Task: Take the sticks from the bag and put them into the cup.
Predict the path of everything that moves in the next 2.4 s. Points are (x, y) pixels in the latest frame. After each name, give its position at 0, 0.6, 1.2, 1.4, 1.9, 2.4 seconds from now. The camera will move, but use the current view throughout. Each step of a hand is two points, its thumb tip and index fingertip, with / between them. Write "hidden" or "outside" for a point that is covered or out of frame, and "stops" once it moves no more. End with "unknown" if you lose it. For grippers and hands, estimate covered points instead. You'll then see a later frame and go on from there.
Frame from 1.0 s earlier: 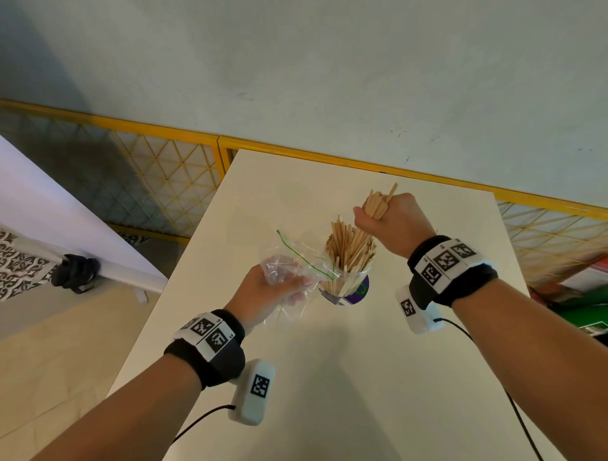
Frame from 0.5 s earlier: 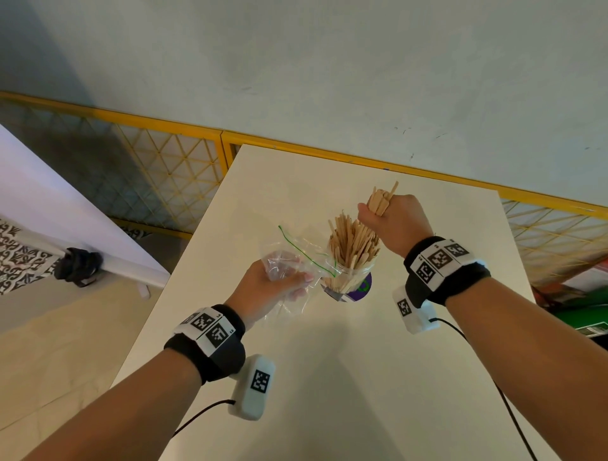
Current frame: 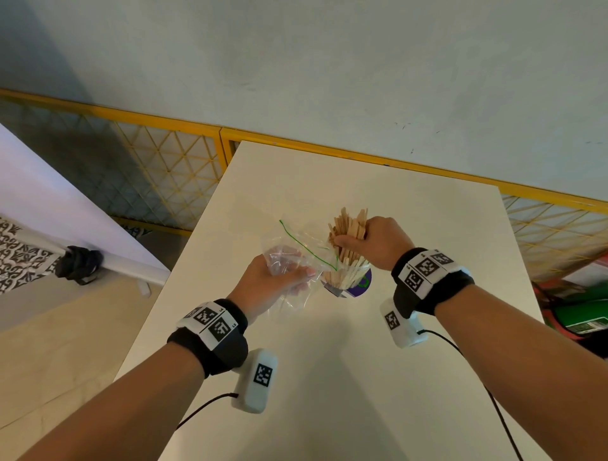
left hand: (314, 272)/(305, 260) (316, 268)/(308, 255) (313, 267)/(310, 261) (309, 267)/(307, 264) (320, 265)/(312, 260) (310, 245)/(307, 255)
right hand: (337, 235)/(365, 250) (345, 240)/(369, 251) (340, 238)/(348, 225) (338, 210)/(337, 200) (331, 203)/(329, 211) (355, 223)/(352, 227)

